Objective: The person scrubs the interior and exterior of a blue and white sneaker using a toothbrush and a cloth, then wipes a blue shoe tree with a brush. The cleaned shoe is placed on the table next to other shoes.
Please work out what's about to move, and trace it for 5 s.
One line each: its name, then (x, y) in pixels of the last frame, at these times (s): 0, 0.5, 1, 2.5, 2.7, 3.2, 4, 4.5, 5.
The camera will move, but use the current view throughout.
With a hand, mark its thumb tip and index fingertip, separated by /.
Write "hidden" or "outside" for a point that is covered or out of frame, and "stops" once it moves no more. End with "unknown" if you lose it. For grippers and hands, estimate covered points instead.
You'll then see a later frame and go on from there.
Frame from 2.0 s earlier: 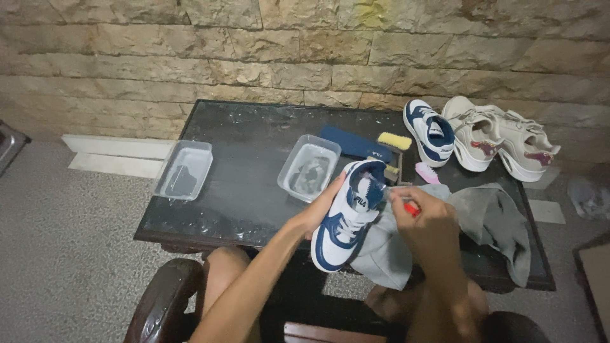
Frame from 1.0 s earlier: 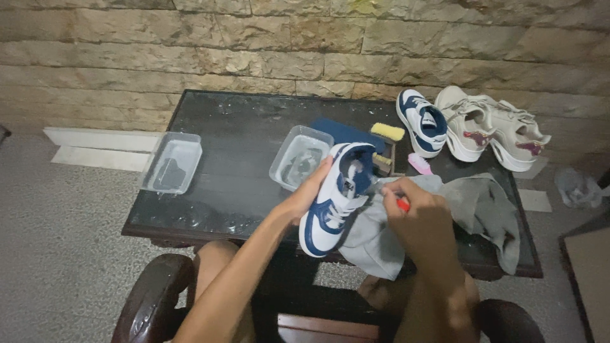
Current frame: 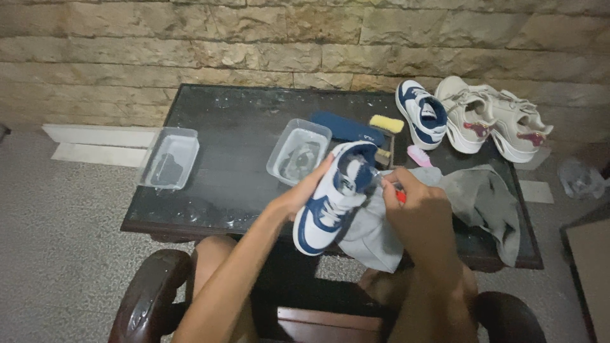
blue and white sneaker: (334, 197) (335, 201) (319, 190) (328, 211) (335, 212) (321, 217) (327, 200) (341, 174) (340, 182)
red-handled toothbrush: (383, 184) (380, 189) (413, 176) hidden hidden hidden hidden hidden hidden
light grey cloth: (376, 229) (376, 229) (376, 229) (365, 189) (374, 204) (362, 202) (374, 203) (362, 191) (385, 195)
left hand: (350, 164)/(353, 170) (346, 157)/(346, 162) (320, 146)/(340, 162) (332, 165)/(331, 160) (347, 170)/(349, 161) (345, 178)/(349, 173) (344, 168)/(347, 153) (343, 174)/(327, 147) (332, 176)/(332, 157)
right hand: (382, 183)/(388, 184) (379, 190)/(382, 189) (412, 177)/(407, 173) (352, 174)/(384, 147) (373, 182)/(385, 171) (354, 185)/(357, 161) (362, 182)/(359, 156) (375, 170)/(377, 147) (394, 166)/(400, 144)

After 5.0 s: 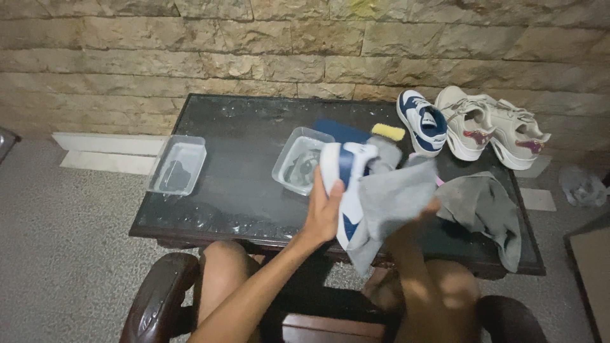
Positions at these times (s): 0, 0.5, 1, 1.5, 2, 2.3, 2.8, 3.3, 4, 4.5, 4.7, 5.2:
blue and white sneaker: (345, 189) (318, 195) (333, 212) (331, 215) (328, 213) (326, 216) (328, 217) (327, 212) (331, 202) (330, 206) (328, 210) (327, 187)
light grey cloth: (389, 200) (377, 215) (379, 242) stops
left hand: (337, 182)/(337, 164) (295, 159)/(321, 153) (341, 171)/(343, 151) (346, 178)/(352, 163) (338, 177)/(346, 168) (339, 179)/(350, 171) (340, 186)/(352, 179) (332, 175)/(343, 167) (327, 169)/(335, 161) (331, 172)/(339, 161) (332, 178)/(341, 165) (314, 154)/(329, 140)
right hand: (397, 173)/(402, 152) (391, 185)/(386, 170) (388, 181)/(378, 180) (376, 179)/(370, 193) (377, 182)/(368, 197) (367, 190)/(361, 198) (373, 190)/(363, 201) (376, 189)/(377, 202) (377, 181)/(366, 173) (371, 189)/(360, 178) (366, 195)/(359, 188) (364, 195)/(367, 197)

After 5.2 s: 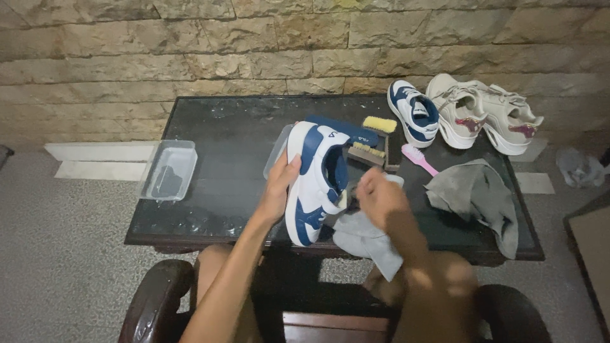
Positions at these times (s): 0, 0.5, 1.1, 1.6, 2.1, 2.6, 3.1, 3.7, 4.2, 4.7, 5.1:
blue and white sneaker: (315, 183) (313, 184) (339, 189) (314, 188) (323, 191) (328, 188) (299, 187) (311, 186) (272, 164) (298, 224) (327, 133)
light grey cloth: (368, 234) (366, 226) (354, 242) (367, 187) (370, 195) (352, 228) (368, 190) (352, 229) (357, 212) (351, 218) (351, 218)
left hand: (299, 150)/(315, 134) (288, 155)/(306, 145) (334, 183)/(330, 142) (309, 176)/(311, 134) (309, 161)/(332, 153) (315, 170)/(326, 148) (306, 159)/(318, 134) (315, 169)/(315, 134) (253, 136)/(281, 126) (336, 180)/(350, 197) (299, 128)/(310, 139)
right hand: (356, 189)/(359, 190) (355, 181)/(359, 186) (368, 173)/(373, 171) (382, 170)/(384, 156) (369, 164)/(371, 157) (363, 173)/(365, 177) (361, 182)/(374, 168) (350, 178)/(354, 186) (353, 227)/(347, 204) (349, 220)/(346, 170) (368, 170)/(384, 160)

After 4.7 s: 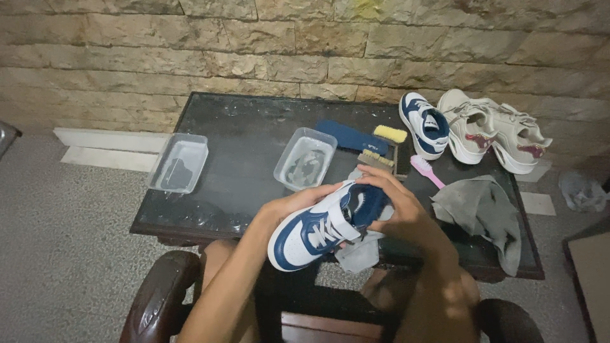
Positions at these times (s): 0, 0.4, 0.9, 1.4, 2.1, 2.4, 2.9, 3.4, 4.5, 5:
blue and white sneaker: (324, 225) (356, 150) (380, 103) (362, 88) (350, 117) stops
light grey cloth: (361, 243) (361, 243) (361, 243) (361, 243) (361, 243) (361, 243) (355, 224) (434, 186) (428, 199) (428, 199)
blue insole: (353, 137) (353, 137) (340, 129) (340, 125) (313, 111) (321, 152) (291, 165) (303, 176) (273, 167) (287, 170)
left hand: (346, 188)/(358, 206) (312, 135)/(321, 147) (320, 116)/(308, 119) (320, 123)/(313, 123) (293, 82)/(295, 77) (305, 112)/(304, 105) (294, 148)/(299, 144) (307, 159)/(312, 156) (284, 151)/(300, 154) (296, 159)/(302, 158)
right hand: (357, 228)/(357, 179) (379, 180)/(395, 172) (379, 135)/(390, 127) (361, 117)/(370, 109) (364, 135)/(357, 133) (340, 165)/(340, 162) (351, 211)/(366, 174) (433, 176)/(429, 166) (378, 172)/(390, 150) (361, 174)/(386, 161)

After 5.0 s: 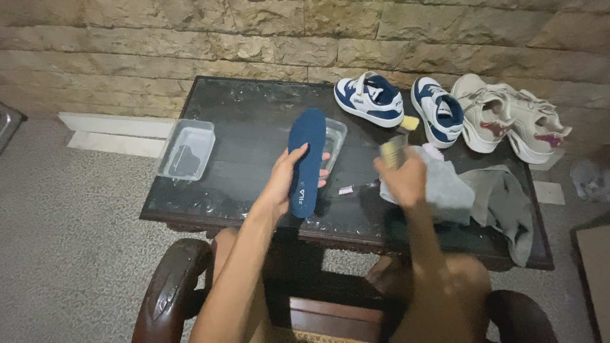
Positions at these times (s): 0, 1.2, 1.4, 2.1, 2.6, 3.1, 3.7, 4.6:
blue insole: (306, 162) (340, 194) (341, 194) (343, 194) (347, 192) (346, 192) (345, 192) (352, 186)
wooden scrub brush: (393, 153) (393, 159) (356, 146) (302, 146) (302, 135) (328, 139) (330, 131) (363, 135)
left hand: (307, 146)/(313, 144) (347, 223)/(335, 198) (347, 239)/(341, 213) (346, 231)/(341, 209) (354, 240)/(344, 216) (364, 255)/(345, 217) stops
right hand: (373, 161)/(398, 148) (399, 148)/(401, 143) (355, 153)/(358, 128) (314, 146)/(300, 140) (316, 136)/(301, 123) (338, 144)/(345, 124) (330, 142)/(347, 124) (370, 142)/(388, 121)

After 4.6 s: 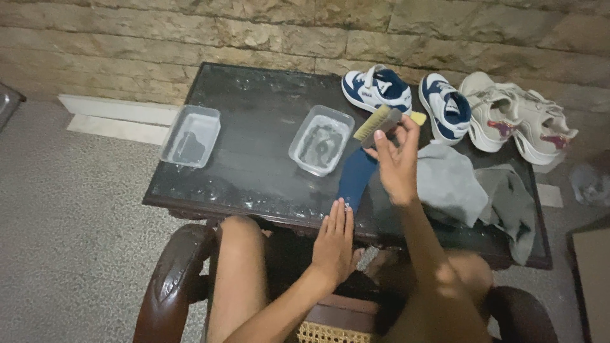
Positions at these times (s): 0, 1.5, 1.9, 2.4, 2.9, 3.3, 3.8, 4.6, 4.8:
wooden scrub brush: (377, 126) (361, 178) (361, 167) (361, 166) (361, 167) (359, 174) (359, 168) (361, 157) (356, 162)
left hand: (361, 249)/(350, 209) (365, 249)/(352, 209) (362, 248)/(351, 209) (367, 247)/(352, 210) (365, 240)/(350, 207) (367, 239)/(351, 207) (365, 239)/(351, 204) stops
right hand: (378, 135)/(397, 115) (350, 189)/(348, 180) (350, 176)/(351, 165) (347, 173)/(351, 163) (348, 174)/(351, 161) (349, 189)/(347, 172) (349, 176)/(348, 166) (352, 167)/(354, 153) (343, 168)/(345, 157)

